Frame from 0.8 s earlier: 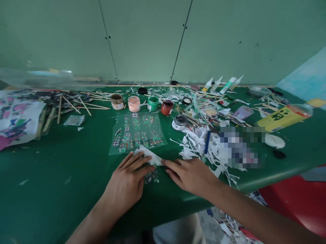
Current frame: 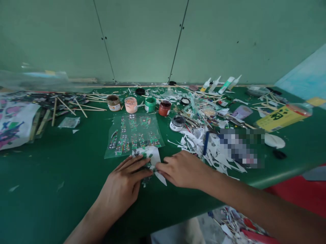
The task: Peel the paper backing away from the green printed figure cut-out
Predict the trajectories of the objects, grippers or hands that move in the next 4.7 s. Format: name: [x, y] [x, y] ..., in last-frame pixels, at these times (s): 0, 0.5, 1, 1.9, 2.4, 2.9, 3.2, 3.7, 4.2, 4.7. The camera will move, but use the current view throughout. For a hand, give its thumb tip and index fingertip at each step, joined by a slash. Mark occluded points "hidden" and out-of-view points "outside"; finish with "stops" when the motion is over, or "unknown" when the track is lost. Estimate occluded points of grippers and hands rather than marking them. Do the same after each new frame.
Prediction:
left hand: [137, 175]/[153, 173] [138, 175]/[152, 173] [136, 174]/[151, 173] [131, 174]/[150, 173] [131, 174]/[150, 174] [133, 174]/[150, 170] [145, 178]/[153, 173] stops
right hand: [161, 170]/[162, 170] [181, 168]/[180, 172] [161, 164]/[160, 165] [160, 167]/[159, 168] [164, 167]/[160, 168] [173, 169]/[171, 169] [175, 167]/[173, 167] [169, 167]/[168, 169] [167, 169]/[163, 169] [168, 169]/[162, 168]

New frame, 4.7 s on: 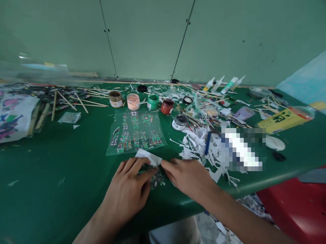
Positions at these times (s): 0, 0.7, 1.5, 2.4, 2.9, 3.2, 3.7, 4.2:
thin red craft knife: hidden hidden hidden hidden hidden hidden [167, 166] [182, 168]
left hand: [146, 176]/[159, 169] [146, 176]/[158, 170] [137, 176]/[157, 172] [136, 173]/[152, 176] [135, 174]/[153, 176] [135, 175]/[153, 176] [135, 170]/[147, 166] [133, 169]/[144, 166]
right hand: [169, 167]/[164, 166] [173, 169]/[167, 169] [167, 168]/[163, 168] [164, 174]/[161, 174] [163, 175]/[158, 175] [167, 174]/[158, 177] [169, 170]/[166, 164] [252, 146]/[241, 144]

